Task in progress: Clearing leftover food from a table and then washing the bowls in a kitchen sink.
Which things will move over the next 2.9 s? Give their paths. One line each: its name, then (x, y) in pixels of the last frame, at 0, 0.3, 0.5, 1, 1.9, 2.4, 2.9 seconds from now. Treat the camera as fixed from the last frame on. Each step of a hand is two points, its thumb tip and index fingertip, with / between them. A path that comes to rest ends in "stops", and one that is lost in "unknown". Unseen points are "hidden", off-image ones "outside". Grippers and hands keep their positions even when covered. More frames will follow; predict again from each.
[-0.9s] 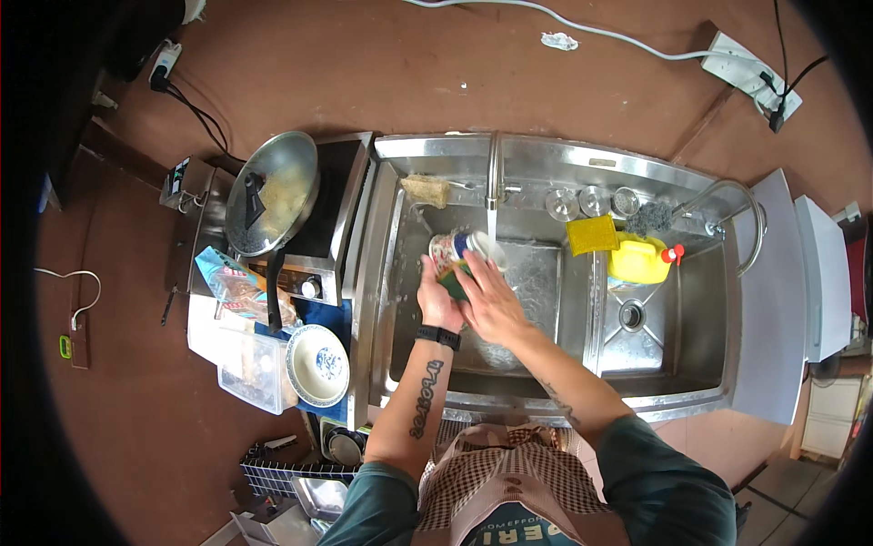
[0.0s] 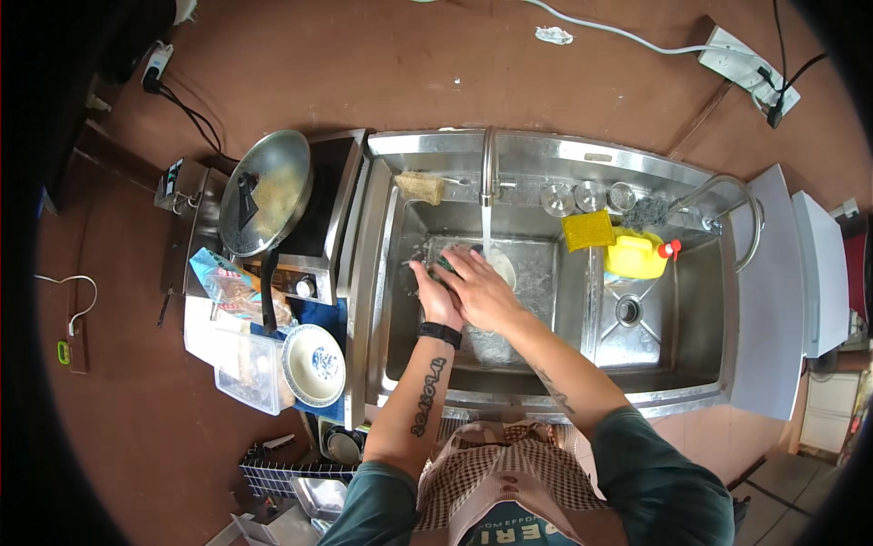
patterned ceramic bowl: (480, 270) (450, 282) (464, 291) (462, 280) (484, 301) (451, 316) (446, 346)
green and yellow sponge: (486, 285) (497, 286) (480, 270) (503, 282) (595, 275) stops
left hand: (427, 261)/(446, 257) (424, 267)/(434, 265) (431, 274)/(444, 274) (443, 262)/(449, 261) (469, 334)/(452, 305) (451, 360)/(453, 311) (448, 386)/(439, 348)
right hand: (458, 287)/(442, 267) (500, 302)/(493, 281) (491, 281)/(489, 266) (513, 285)/(515, 279) (506, 307)/(502, 295) (516, 201)/(510, 212) (525, 250)/(520, 251)

